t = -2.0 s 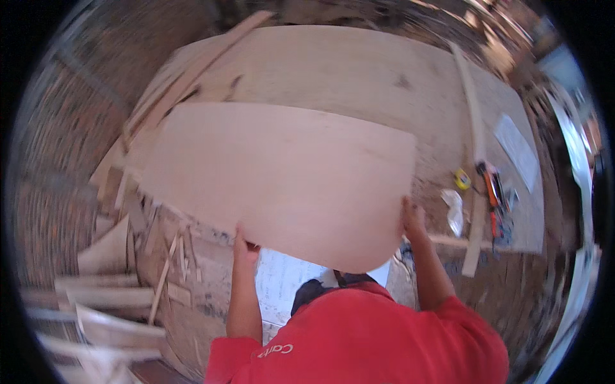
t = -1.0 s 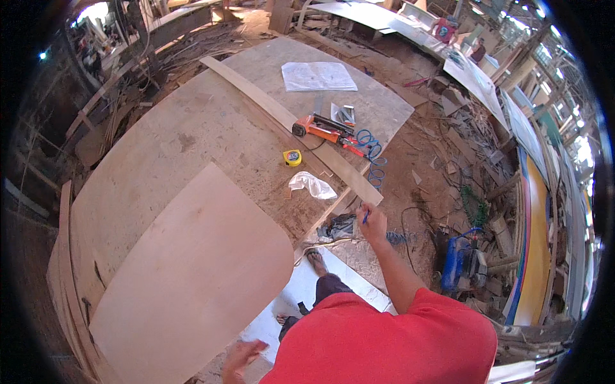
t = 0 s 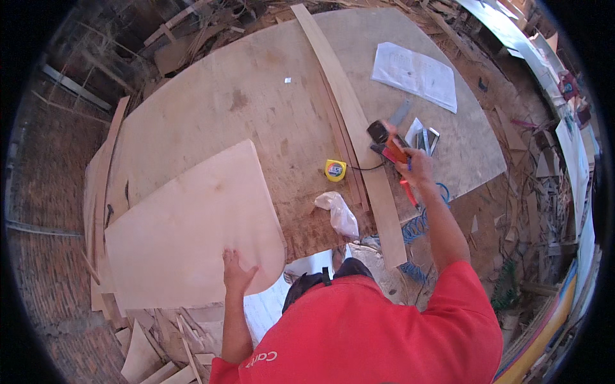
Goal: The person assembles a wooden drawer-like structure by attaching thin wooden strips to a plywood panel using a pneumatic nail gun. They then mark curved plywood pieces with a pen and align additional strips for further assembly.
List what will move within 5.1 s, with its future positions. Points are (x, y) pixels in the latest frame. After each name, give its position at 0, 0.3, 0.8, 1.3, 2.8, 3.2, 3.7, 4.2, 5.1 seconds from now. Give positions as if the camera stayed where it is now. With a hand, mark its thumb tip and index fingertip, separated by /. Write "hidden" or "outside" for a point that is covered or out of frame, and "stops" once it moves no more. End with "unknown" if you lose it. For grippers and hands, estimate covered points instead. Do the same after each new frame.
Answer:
orange pneumatic nail gun: (389, 144) (441, 141) (442, 154) stops
long pale plywood strip: (354, 125) (354, 125) (354, 125) (353, 115) (189, 217) (189, 219) (181, 219) (176, 187) (170, 182)
blue pen: (410, 165) (447, 167) (410, 196) (400, 233) (288, 194) (240, 210) (238, 193) (255, 148) (251, 136)
left hand: (257, 268)/(234, 250) (257, 270)/(234, 252) (257, 270)/(235, 252) (260, 268)/(238, 249) (196, 302)/(181, 296) (169, 279)/(155, 273) (165, 241)/(148, 225) (155, 211)/(143, 198) (154, 204)/(142, 192)
right hand: (397, 163)/(403, 150) (438, 162)/(444, 152) (398, 194)/(413, 171) (385, 237)/(400, 209) (293, 203)/(266, 176) (238, 223)/(226, 194) (238, 202)/(225, 180) (257, 159)/(243, 139) (254, 150)/(241, 130)

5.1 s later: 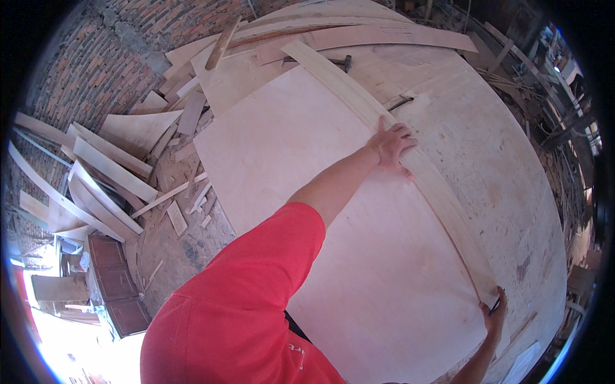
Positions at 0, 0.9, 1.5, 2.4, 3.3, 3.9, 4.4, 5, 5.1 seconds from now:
long pale plywood strip: (420, 165) (419, 170) (452, 232) (460, 240) (457, 233) (410, 160) (402, 152) stops
blue pen: (496, 305) (493, 306) (492, 323) (489, 346) (491, 334) (486, 302) (492, 309) stops
left hand: (408, 179)/(415, 142) (404, 182)/(411, 142) (390, 164)/(404, 134) (389, 156)/(401, 130) (385, 156)/(398, 129) (397, 174)/(402, 137) (376, 152)/(387, 120) (381, 155)/(391, 124) (380, 155)/(391, 124)
right hand: (482, 309)/(500, 287) (481, 311)/(498, 290) (487, 350)/(482, 355) (492, 325)/(493, 325) (491, 326)/(499, 334) (484, 289)/(489, 298) (487, 296)/(492, 305) (488, 301)/(491, 310) (488, 301)/(490, 311)

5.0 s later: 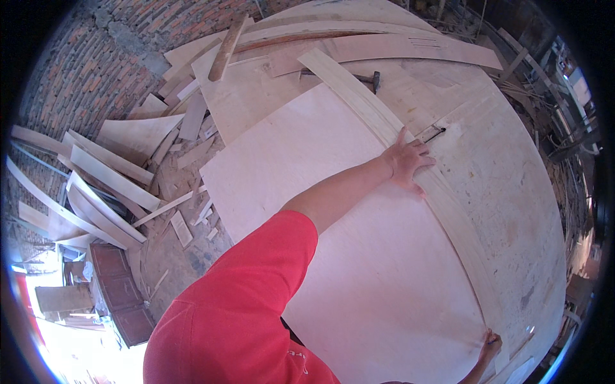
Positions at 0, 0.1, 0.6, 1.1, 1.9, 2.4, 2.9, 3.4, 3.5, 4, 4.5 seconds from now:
long pale plywood strip: (432, 184) (432, 184) (435, 194) (445, 217) (471, 267) (473, 274) (470, 272) (466, 265) (467, 263) (461, 231) (453, 236)
blue pen: (492, 341) (492, 340) (490, 340) (486, 333) (483, 339) (488, 363) (486, 333) (468, 287) (476, 305) (397, 170) hidden
left hand: (419, 197)/(432, 162) (419, 196)/(431, 162) (417, 192)/(428, 162) (405, 175)/(435, 152) (416, 182)/(442, 224) (420, 190)/(446, 234) (420, 198)/(446, 242) (426, 207)/(451, 253) (427, 207)/(452, 257) (442, 202)/(464, 254) (440, 204)/(461, 255)
right hand: (490, 329)/(491, 336) (489, 329)/(490, 337) (487, 330)/(492, 335) (486, 324)/(489, 330) (490, 333)/(493, 336) (491, 356)/(488, 358) (485, 330)/(482, 331) (467, 284)/(465, 284) (475, 296)/(472, 295) (393, 169)/(389, 168) (366, 100)/(367, 94)

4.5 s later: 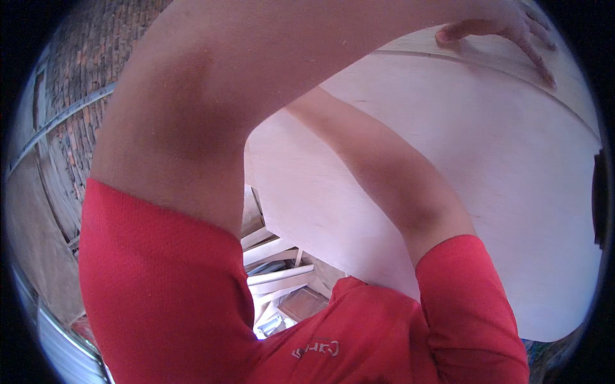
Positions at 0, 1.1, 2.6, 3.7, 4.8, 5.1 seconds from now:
long pale plywood strip: (500, 53) hidden (394, 25) (509, 269) (500, 278) (509, 277)
blue pen: hidden (432, 18) hidden (472, 346) (496, 313) (502, 311)
left hand: (435, 29)/(537, 75) outside/(550, 47) (404, 220)/(407, 177) (487, 216)/(485, 149) (580, 171)/(571, 85) unknown
right hand: (229, 69)/(232, 58) (430, 17)/(434, 19) unknown

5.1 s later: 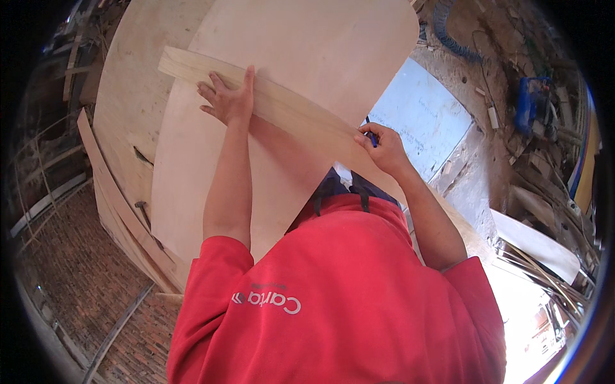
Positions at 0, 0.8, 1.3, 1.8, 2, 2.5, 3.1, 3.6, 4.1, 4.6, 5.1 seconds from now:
long pale plywood strip: (322, 132) (310, 118) (309, 119) (315, 119) (311, 116) (302, 111) (336, 137) (337, 106) (323, 120) (278, 204) (286, 233)
blue pen: (371, 135) (376, 137) (378, 139) (396, 103) (299, 58) (215, 37) (410, 138) (412, 146) (410, 185) (348, 235) (355, 251)
left hand: (254, 70)/(208, 75) (259, 70)/(209, 77) (260, 71)/(210, 76) (247, 68)/(210, 78) (246, 70)/(213, 77) (249, 70)/(215, 76) (242, 69)/(210, 75) (226, 170)/(204, 175) (220, 257)/(211, 266) (218, 209)/(191, 210) (223, 190)/(193, 189)
right hand: (357, 140)/(362, 135) (361, 138)/(367, 137) (362, 139)/(366, 136) (382, 99)/(380, 89) (291, 56)/(291, 57) (208, 40)/(213, 40) (399, 138)/(398, 134) (397, 146)/(403, 147) (391, 179)/(395, 181) (333, 237)/(344, 233) (341, 255)/(350, 249)

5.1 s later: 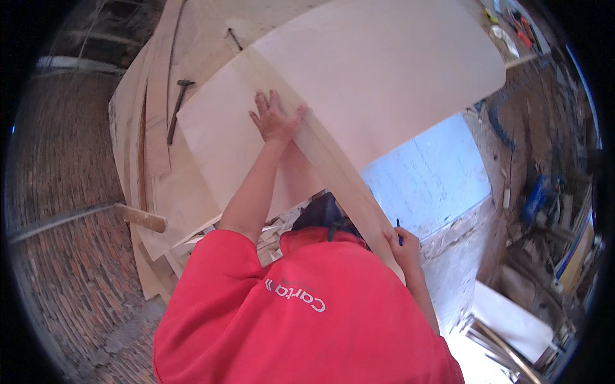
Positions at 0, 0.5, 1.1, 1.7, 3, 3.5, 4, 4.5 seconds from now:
long pale plywood strip: (346, 182) (325, 179) (334, 172) (325, 154) (323, 151) (331, 171) (329, 154) (329, 153)
blue pen: (400, 234) (375, 236) (381, 219) (368, 183) (367, 184) (392, 181) (327, 69) (290, 45)
left hand: (305, 108)/(270, 91) (297, 87)/(266, 70) (296, 79)/(264, 63) (300, 82)/(264, 68) (297, 85)/(258, 71) (297, 82)/(259, 70) (288, 80)/(262, 72) (292, 79)/(266, 71)
right hand: (386, 233)/(392, 233) (360, 233)/(366, 233) (366, 216)/(373, 216) (354, 175)/(360, 182) (353, 177)/(359, 185) (379, 179)/(385, 174) (322, 67)/(324, 68) (283, 47)/(288, 47)

